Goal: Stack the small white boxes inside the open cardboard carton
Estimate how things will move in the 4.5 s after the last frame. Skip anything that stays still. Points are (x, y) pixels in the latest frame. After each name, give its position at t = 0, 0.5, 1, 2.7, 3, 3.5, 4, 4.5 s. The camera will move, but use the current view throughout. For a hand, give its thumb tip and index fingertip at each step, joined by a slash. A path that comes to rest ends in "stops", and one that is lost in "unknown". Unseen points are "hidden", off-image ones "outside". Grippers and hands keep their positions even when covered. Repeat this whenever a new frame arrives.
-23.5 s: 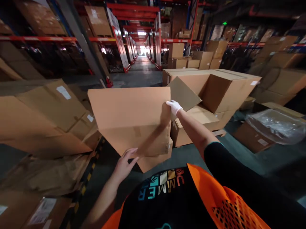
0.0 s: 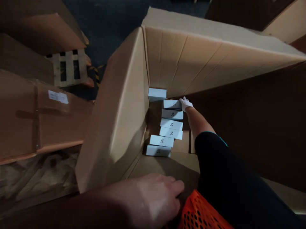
small white box: (172, 104) (158, 99) (155, 100) stops
small white box: (171, 125) (171, 125) (171, 125) (152, 117) stops
small white box: (171, 134) (171, 134) (171, 134) (171, 134) (166, 133) (151, 129) stops
small white box: (162, 141) (162, 141) (162, 141) (162, 141) (162, 141) (162, 141) (162, 141) (150, 140)
left hand: (176, 211)/(168, 216) (167, 219)/(165, 216) (164, 210)/(164, 207) (164, 207)/(169, 178) (164, 208)/(166, 184) (163, 209)/(168, 178) (164, 214)/(164, 187) (164, 211)/(168, 181)
right hand: (182, 109)/(180, 99) (158, 105)/(156, 97) (180, 116)/(179, 112) (152, 119)/(149, 112) (178, 136)/(175, 126) (147, 130)/(144, 124) (166, 145)/(164, 137) (155, 144)/(152, 138)

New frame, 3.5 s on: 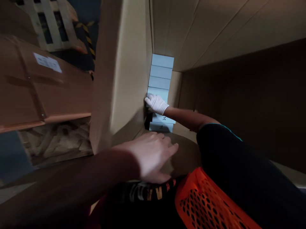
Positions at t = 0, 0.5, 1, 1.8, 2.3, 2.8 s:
large open cardboard carton: (198, 86) (198, 86) (198, 86) (198, 86) (222, 87) (203, 92)
small white box: (164, 119) (164, 119) (155, 116) stops
left hand: (167, 175)/(173, 150) (168, 178)/(168, 157) (168, 176)/(172, 153) (165, 174)/(169, 153) (160, 183)/(174, 148) (150, 168)/(154, 151)
right hand: (151, 106)/(148, 100) (170, 123)/(168, 115) (159, 121)/(156, 115) (166, 132)/(163, 125) (169, 115)/(177, 115) unknown

